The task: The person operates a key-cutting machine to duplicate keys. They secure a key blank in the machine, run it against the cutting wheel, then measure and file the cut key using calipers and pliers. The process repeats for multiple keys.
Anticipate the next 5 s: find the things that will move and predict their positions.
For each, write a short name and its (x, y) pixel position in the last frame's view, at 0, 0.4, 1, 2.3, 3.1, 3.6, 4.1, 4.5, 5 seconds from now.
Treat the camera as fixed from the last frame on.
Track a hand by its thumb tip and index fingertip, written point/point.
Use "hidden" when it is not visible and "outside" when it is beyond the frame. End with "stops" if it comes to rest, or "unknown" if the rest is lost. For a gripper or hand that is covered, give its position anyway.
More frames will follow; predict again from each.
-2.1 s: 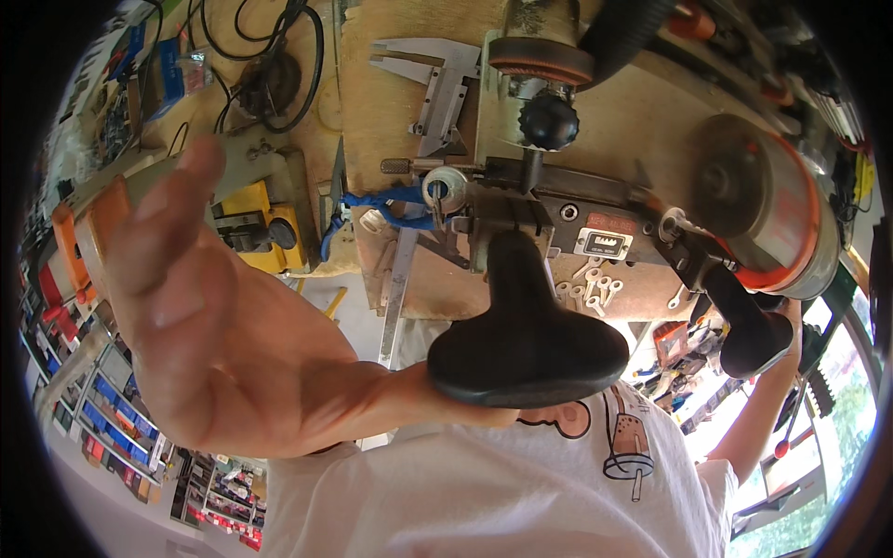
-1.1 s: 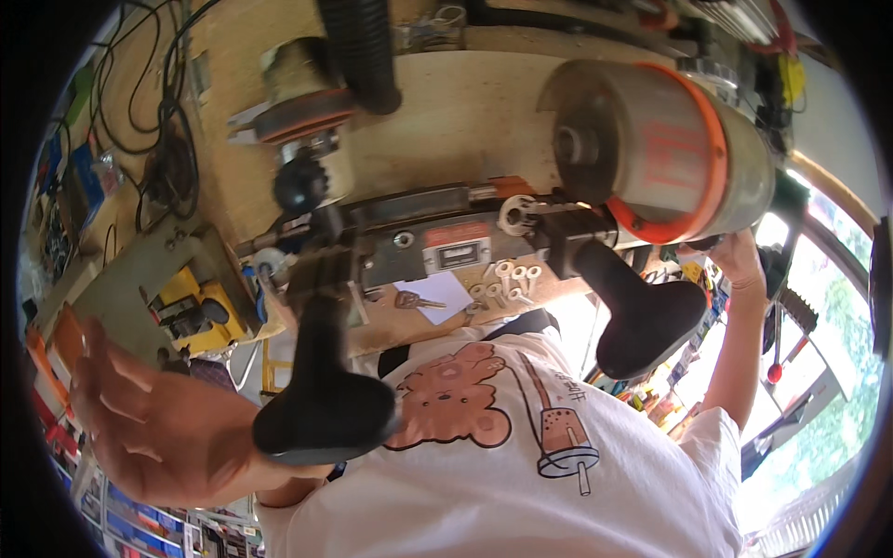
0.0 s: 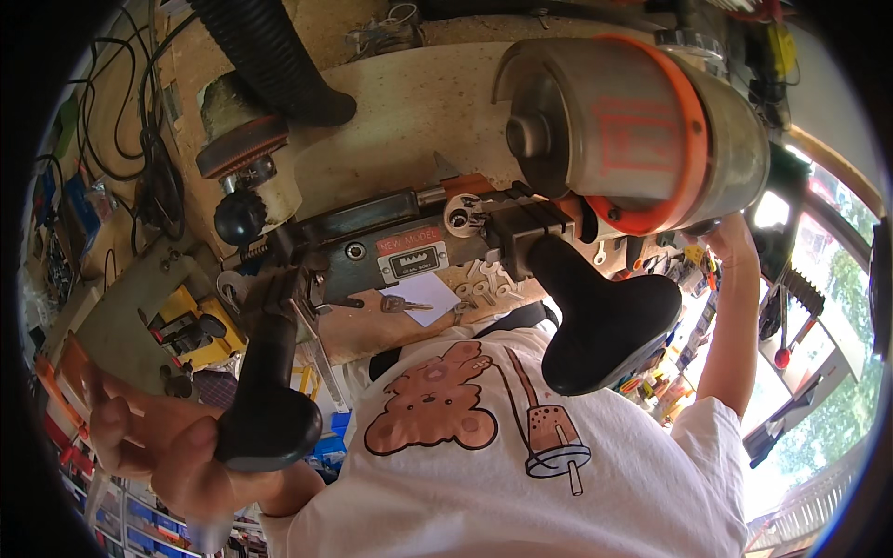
key machine carriage with two black handles: (391, 248) (388, 247) hidden (424, 248) (435, 245) (432, 240) (424, 240) (418, 242) (411, 241)
right hand: (707, 177)/(686, 181) (707, 181)/(685, 189) (704, 166)/(684, 168) (718, 227)/(710, 186) (706, 191)/(692, 167) (722, 223)/(701, 177) (718, 223)/(698, 177) (707, 184)/(681, 186) (708, 183)/(676, 177)

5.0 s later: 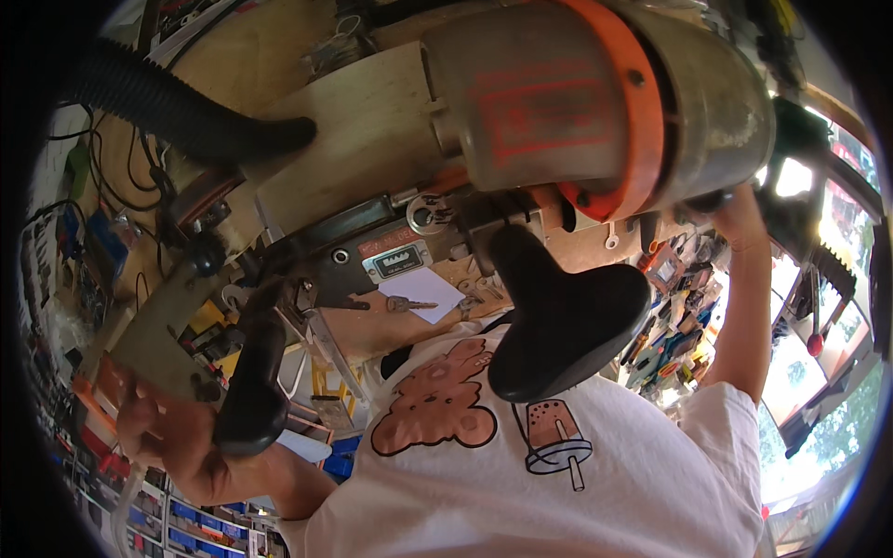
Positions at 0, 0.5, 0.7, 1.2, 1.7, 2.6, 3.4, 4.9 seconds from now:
key machine carriage with two black handles: (374, 251) (374, 254) (375, 253) (368, 255) (365, 257) (360, 252) (389, 294) (382, 277)
black T-shaped clamp knob: (565, 321) (565, 321) (565, 321) (565, 321) (565, 321) (565, 321) (511, 382) (499, 369)
round-headed silver key blank: hidden hidden hidden hidden hidden hidden (621, 305) (606, 213)
left hand: (220, 424)/(202, 402) (229, 399)/(216, 420) (232, 399)/(218, 417) (217, 410)/(212, 413) (221, 422)/(205, 417) (272, 411)/(230, 421) (352, 411)/(338, 409) (501, 431)/(513, 410)
right hand: (721, 152)/(688, 148) (725, 146)/(691, 160) (735, 143)/(699, 143) (736, 160)/(703, 147) (722, 158)/(695, 157) (588, 281)/(597, 270) (547, 408)/(506, 338) (602, 238)/(607, 227)

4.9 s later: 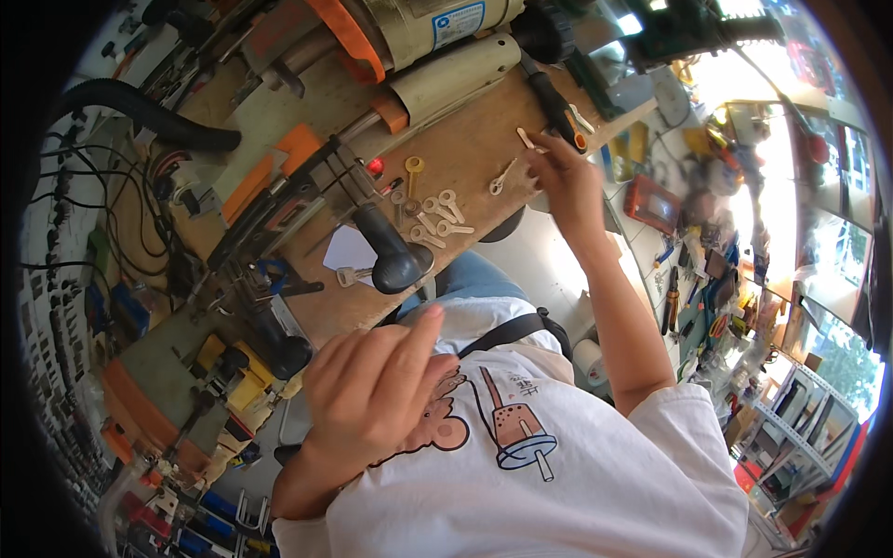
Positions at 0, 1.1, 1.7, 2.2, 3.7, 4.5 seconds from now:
key machine carriage with two black handles: (290, 212) (290, 212) (290, 212) (290, 212) (290, 212) (250, 204)
black T-shaped clamp knob: (398, 262) (398, 262) (398, 262) (398, 262) (401, 261) (353, 185)
round-headed silver key blank: (529, 141) (514, 147) (401, 248) (357, 298) (348, 166) (312, 132)
left hand: (443, 358)/(428, 309) (389, 349)/(374, 309) (405, 304)/(377, 253) (351, 313)/(327, 291) (310, 198)/(324, 173) (233, 350)/(194, 321)
right hand: (530, 160)/(533, 151) (535, 147)/(537, 132) (403, 291)/(415, 261) (379, 300)/(374, 252) (411, 284)/(405, 222) (369, 144)/(358, 120)

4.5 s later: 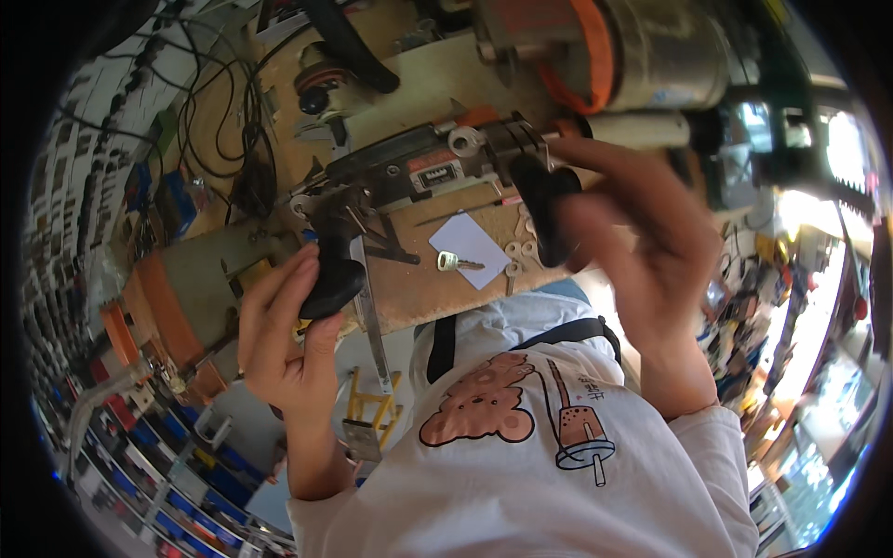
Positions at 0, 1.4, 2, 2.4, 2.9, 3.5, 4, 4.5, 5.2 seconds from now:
key machine carriage with two black handles: (419, 167) (388, 140) (360, 144) (426, 137) (430, 139) (434, 144) (379, 125) (379, 132) (450, 126)
black T-shaped clamp knob: (550, 206) (638, 160) stops
round-headed silver key blank: (467, 141) (467, 141) (467, 141) (467, 141) (467, 141) (467, 141) (467, 141) (467, 141) (479, 91)
left hand: (347, 309)/(307, 262) (315, 278)/(305, 253) (278, 302)/(289, 264) (270, 290)/(271, 241) (251, 273)/(261, 216) (272, 295)/(275, 243) (300, 265)/(309, 215) (352, 267)/(311, 219) (440, 101)/(431, 85)
right hand: (601, 191)/(585, 156) (752, 117)/(738, 105) (709, 149)/(726, 131) (747, 119)/(737, 104) (740, 126)/(724, 116) (749, 161)/(732, 137) (748, 163)/(736, 146) (754, 153)/(737, 138) (627, 110)/(648, 31)

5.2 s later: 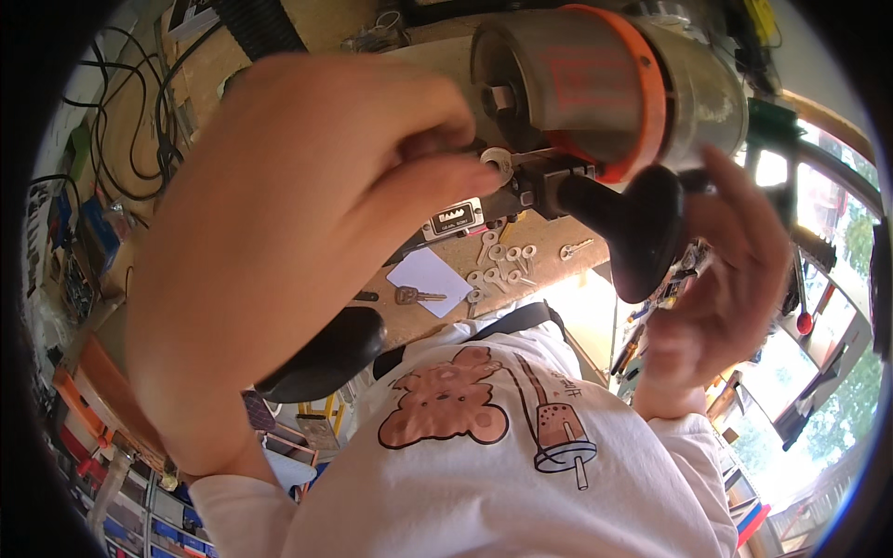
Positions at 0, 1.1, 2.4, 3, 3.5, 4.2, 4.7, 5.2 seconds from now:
key machine carriage with two black handles: (453, 213) (453, 213) (450, 221) (442, 215) (439, 205) (218, 266) (208, 270) (199, 274)
black T-shaped clamp knob: (643, 230) (626, 241) (681, 229) stops
round-headed silver key blank: (497, 166) (486, 167) (541, 163) stops
left hand: (444, 179)/(421, 137) (495, 174)/(470, 204) (332, 411)/(270, 327) (312, 413)/(252, 328) (307, 398)/(147, 309) unknown
right hand: (681, 254)/(723, 145) (609, 268)/(591, 223) (680, 223)/(679, 198) (493, 283)/(480, 247) (756, 204)/(748, 171) (721, 180)/(701, 156) (717, 179)/(715, 152) (726, 161)/(703, 150)

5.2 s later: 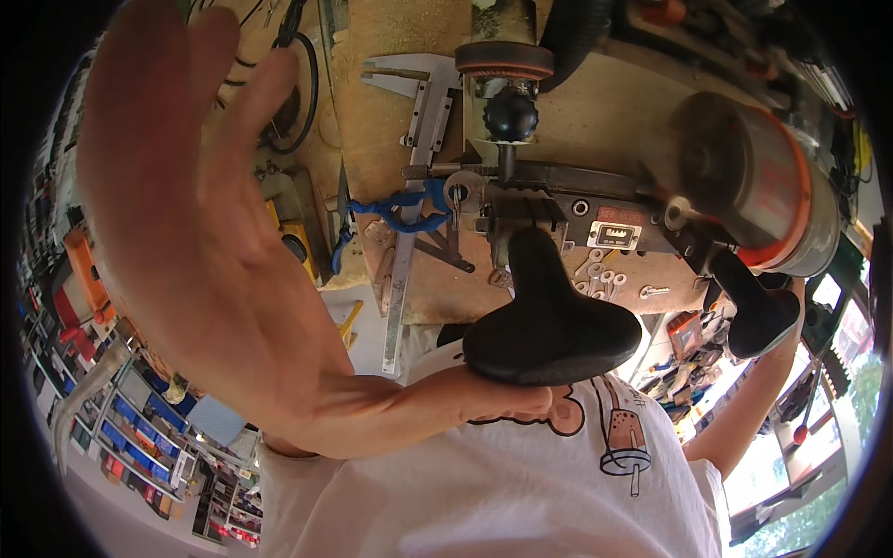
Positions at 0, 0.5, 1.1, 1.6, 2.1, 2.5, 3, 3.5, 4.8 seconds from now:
key machine carriage with two black handles: (571, 203) (556, 199) (559, 195) (569, 203) (635, 214) (633, 213) (574, 196) stops
right hand: (795, 268)/(780, 250) (779, 292)/(778, 256) (794, 265)/(778, 248) (799, 253)/(787, 233) (788, 284)/(774, 247) (791, 257)/(767, 246) (797, 264)/(776, 251) (788, 275)/(769, 259) (792, 277)/(774, 254)

